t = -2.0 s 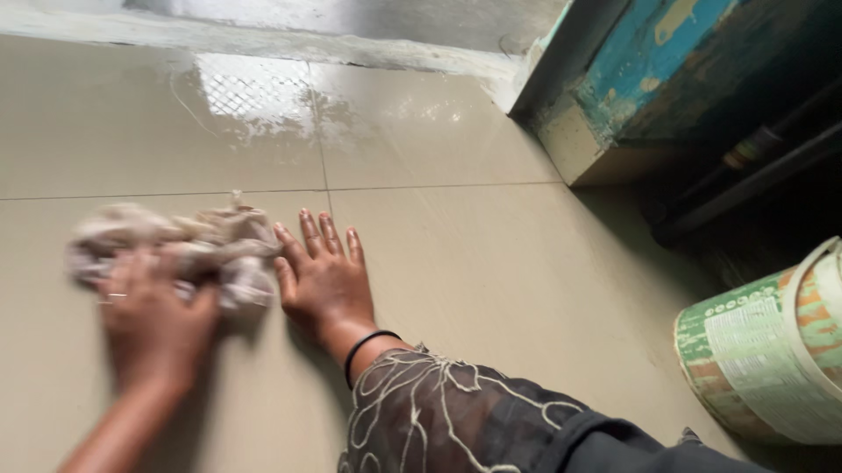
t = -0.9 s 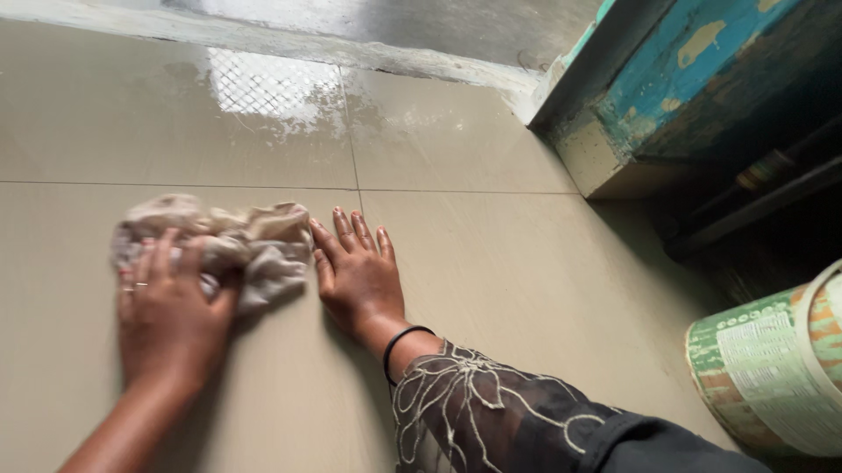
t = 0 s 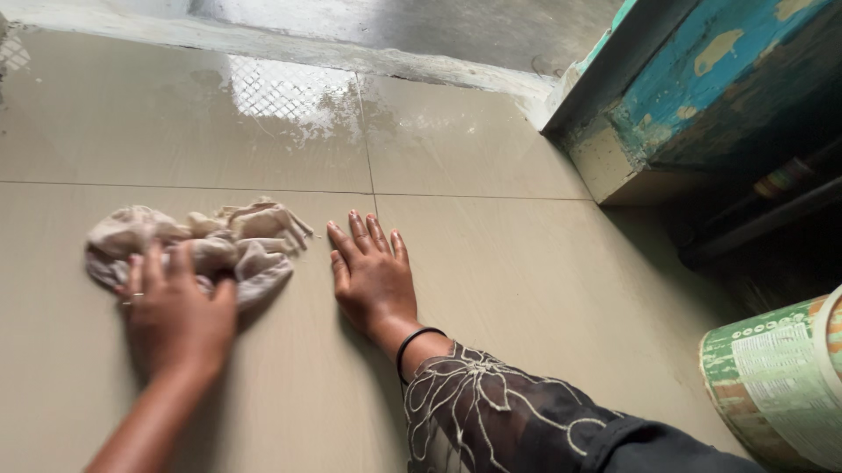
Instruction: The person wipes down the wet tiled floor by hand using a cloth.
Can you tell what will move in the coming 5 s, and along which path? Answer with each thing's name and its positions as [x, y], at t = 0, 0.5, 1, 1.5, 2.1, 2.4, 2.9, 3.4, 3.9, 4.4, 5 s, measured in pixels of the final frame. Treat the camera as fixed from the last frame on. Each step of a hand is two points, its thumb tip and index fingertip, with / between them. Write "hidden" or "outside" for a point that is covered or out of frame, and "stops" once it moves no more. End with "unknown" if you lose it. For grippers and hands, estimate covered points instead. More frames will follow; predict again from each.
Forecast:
crumpled beige cloth: [197, 252] [227, 255] [284, 272] [216, 246] [209, 243] [289, 271] [194, 244] [228, 249] [284, 274] [168, 248] [156, 237]
left hand: [228, 282]/[181, 241] [238, 290]/[203, 242] [304, 322]/[285, 270] [237, 279]/[219, 227] [217, 273]/[187, 229] [302, 324]/[297, 262] [222, 279]/[184, 226] [222, 285]/[201, 224] [289, 324]/[274, 262] [186, 284]/[141, 231] [169, 268]/[123, 215]
right hand: [335, 256]/[332, 222] [335, 254]/[333, 219] [333, 253]/[338, 214] [330, 250]/[338, 212] [329, 247]/[335, 211] [332, 248]/[332, 210] [330, 244]/[336, 208] stops

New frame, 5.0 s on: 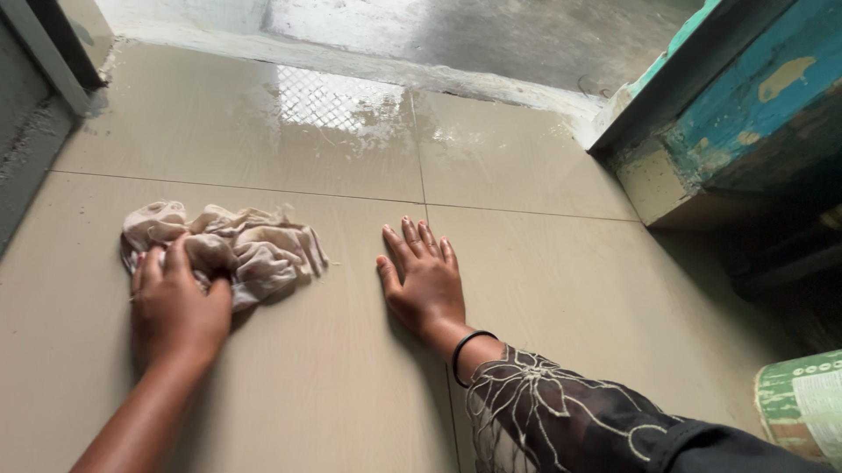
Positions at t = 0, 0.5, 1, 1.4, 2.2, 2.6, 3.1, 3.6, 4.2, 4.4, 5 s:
crumpled beige cloth: [221, 252] [328, 280] [278, 245] [292, 247] [262, 226] [311, 246] [230, 221] [246, 209] [331, 228] [224, 196] [338, 205]
left hand: [230, 282]/[195, 231] [346, 317]/[323, 262] [287, 273]/[271, 227] [292, 277]/[275, 223] [269, 252]/[245, 207] [333, 297]/[322, 243] [252, 250]/[222, 209] [245, 229]/[209, 184] [332, 278]/[322, 228] [218, 220]/[187, 176] [340, 249]/[332, 204]
right hand: [381, 261]/[388, 226] [386, 260]/[388, 227] [385, 260]/[387, 223] [368, 274]/[364, 237] [369, 270]/[356, 233] [367, 278]/[357, 241] [366, 277]/[354, 239] [366, 274]/[355, 235] [363, 276]/[365, 230] [364, 272]/[354, 225] [361, 270]/[363, 223]

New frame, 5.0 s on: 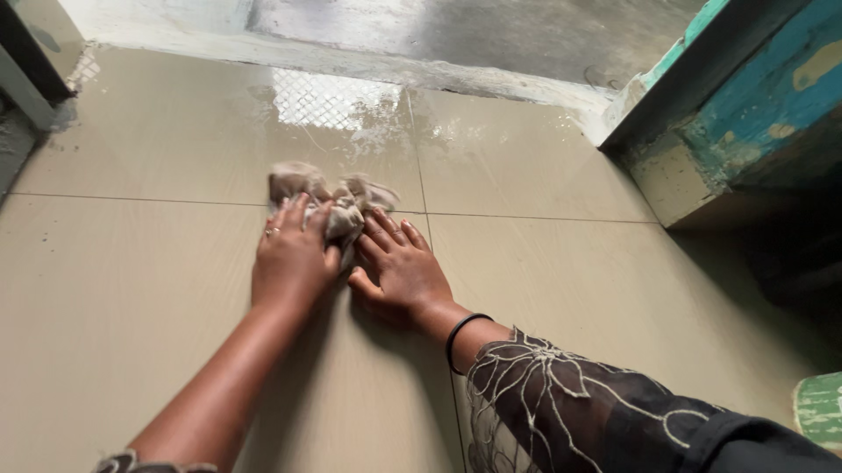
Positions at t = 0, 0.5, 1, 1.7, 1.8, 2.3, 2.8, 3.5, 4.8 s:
crumpled beige cloth: [329, 205] [199, 199] [246, 210] [300, 206] [238, 197] [320, 204] [181, 198] [160, 193] [258, 196]
left hand: [333, 252]/[322, 205] [222, 220]/[177, 182] [212, 236]/[233, 190] [295, 239]/[285, 193] [232, 218]/[215, 174] [336, 254]/[329, 210] [213, 224]/[183, 188] [200, 216]/[169, 179] [255, 230]/[231, 179]
right hand: [353, 274]/[355, 223] [358, 273]/[345, 224] [355, 276]/[344, 227] [354, 275]/[352, 225] [356, 274]/[348, 223] [349, 276]/[355, 225] [353, 272]/[347, 221] [353, 265]/[349, 214] [357, 251]/[354, 209]

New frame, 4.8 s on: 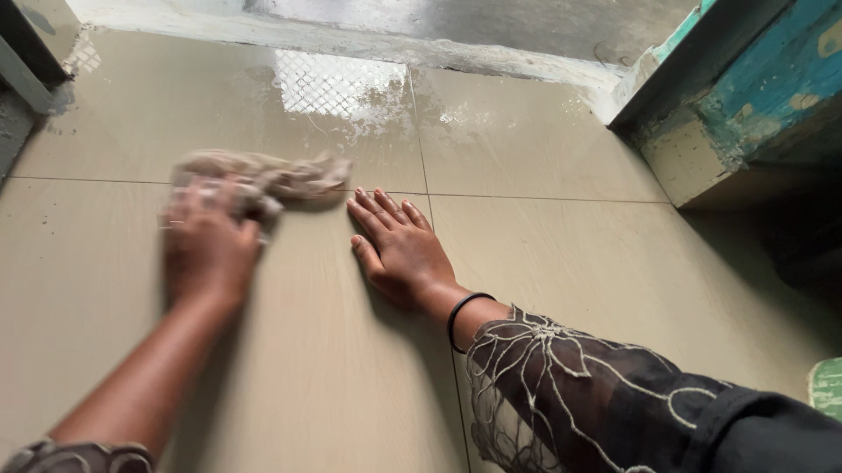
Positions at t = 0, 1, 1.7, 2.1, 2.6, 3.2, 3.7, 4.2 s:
crumpled beige cloth: [257, 188] [288, 201] [288, 124] [358, 99] [303, 77] [274, 71] [306, 63] [361, 61]
left hand: [255, 223]/[229, 171] [309, 241]/[219, 158] [315, 224]/[254, 175] [300, 198]/[259, 151] [292, 193]/[250, 144] [291, 165]/[239, 126] [293, 158]/[243, 121] [286, 155]/[240, 112]
right hand: [357, 242]/[354, 199] [311, 217]/[327, 164] [235, 150]/[257, 119] [308, 105]/[332, 91] [251, 101]/[270, 78] [230, 96]/[249, 64] [230, 68]/[261, 33] [296, 67]/[342, 39]

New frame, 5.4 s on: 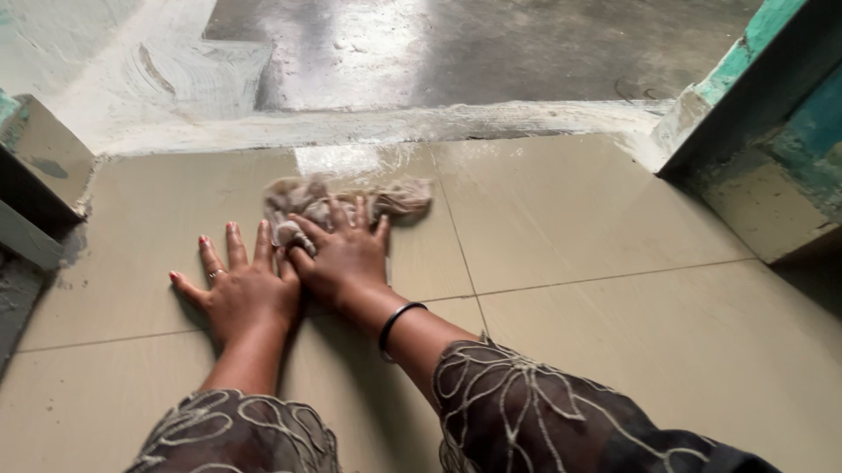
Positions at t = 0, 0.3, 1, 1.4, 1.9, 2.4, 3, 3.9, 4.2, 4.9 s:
crumpled beige cloth: [339, 208] [393, 195] [342, 173] [432, 155] [401, 181] [460, 195] [482, 168] [532, 190] [543, 150] [574, 166]
left hand: [284, 254]/[259, 219] [279, 259]/[256, 223] [280, 257]/[254, 220] [258, 261]/[235, 224] [233, 258]/[218, 224] [371, 235]/[350, 204] [419, 227]/[389, 192] [411, 233]/[375, 196] stops
right hand: [292, 242]/[306, 210] [367, 230]/[377, 194] [310, 215]/[315, 176] [404, 184]/[413, 158] [388, 221]/[389, 181] [440, 236]/[439, 197] [454, 201]/[462, 169] [499, 221]/[509, 194] [512, 170]/[523, 147] [531, 195]/[548, 167]

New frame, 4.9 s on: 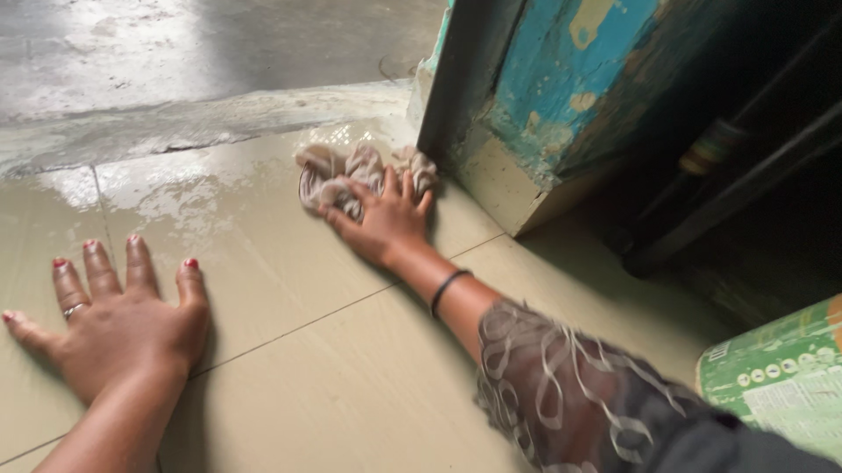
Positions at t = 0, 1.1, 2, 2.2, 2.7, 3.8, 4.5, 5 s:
crumpled beige cloth: [363, 177] [168, 171] [186, 168] [189, 170] [367, 143] [324, 154] [365, 171] [286, 229]
left hand: [183, 274]/[124, 237] [211, 266]/[152, 233] [210, 260]/[141, 229] [211, 263]/[149, 231] [208, 261]/[148, 227] [207, 261]/[145, 227] [207, 259]/[147, 224] [189, 267]/[147, 228]
right hand: [322, 213]/[342, 180] [117, 222]/[134, 179] [126, 211]/[156, 170] [155, 213]/[173, 173] [329, 162]/[357, 142] [264, 182]/[294, 158] [321, 198]/[344, 171] [280, 281]/[270, 228]

